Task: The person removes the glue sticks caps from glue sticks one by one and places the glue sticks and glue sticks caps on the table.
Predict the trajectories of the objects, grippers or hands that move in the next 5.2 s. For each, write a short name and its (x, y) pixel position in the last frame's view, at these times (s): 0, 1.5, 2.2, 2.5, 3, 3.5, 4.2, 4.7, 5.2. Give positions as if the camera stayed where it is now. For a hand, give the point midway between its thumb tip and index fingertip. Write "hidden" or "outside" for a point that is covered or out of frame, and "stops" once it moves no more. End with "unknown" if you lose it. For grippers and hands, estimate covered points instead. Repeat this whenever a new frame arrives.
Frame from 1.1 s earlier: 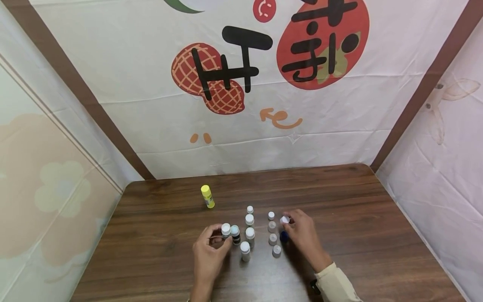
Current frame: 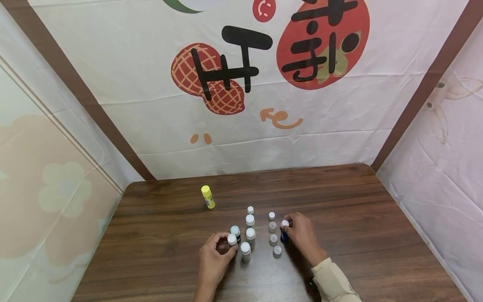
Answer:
left hand: (224, 241) (226, 248) (225, 249) (219, 250) (200, 228) (198, 211) (198, 199) (197, 195) (201, 196)

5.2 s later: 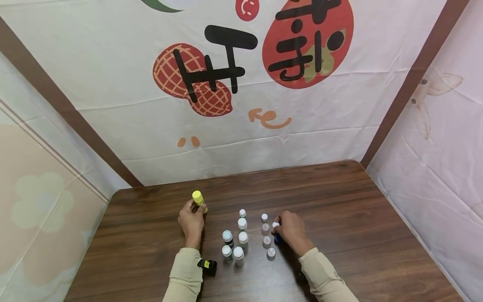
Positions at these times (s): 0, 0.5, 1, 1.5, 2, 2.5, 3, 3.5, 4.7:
yellow glue stick: (201, 204) (204, 207) (212, 207) (216, 205) (223, 204) (227, 207) (233, 210) (234, 211) (233, 207)
yellow glue stick cap: (197, 195) (199, 197) (210, 196) (218, 195) (228, 197) (236, 200) (241, 205) (243, 206) (249, 204)
left hand: (191, 201) (194, 203) (203, 202) (209, 202) (216, 203) (221, 206) (225, 210) stops
right hand: (265, 228) (265, 227) (265, 228) (262, 216) (252, 209) (239, 209) (233, 207) (232, 205) (239, 204)

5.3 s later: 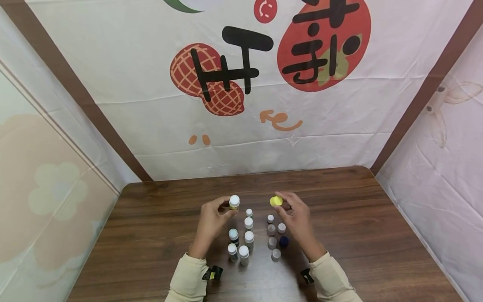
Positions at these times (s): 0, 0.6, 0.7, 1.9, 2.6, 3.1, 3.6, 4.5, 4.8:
yellow glue stick: (233, 204) (232, 208) (233, 209) (233, 215) stops
yellow glue stick cap: (276, 201) (281, 208) (281, 209) stops
left hand: (227, 205) (225, 209) (225, 210) (226, 215) stops
right hand: (265, 200) (270, 207) (271, 208) (270, 214) (271, 216) (272, 217) stops

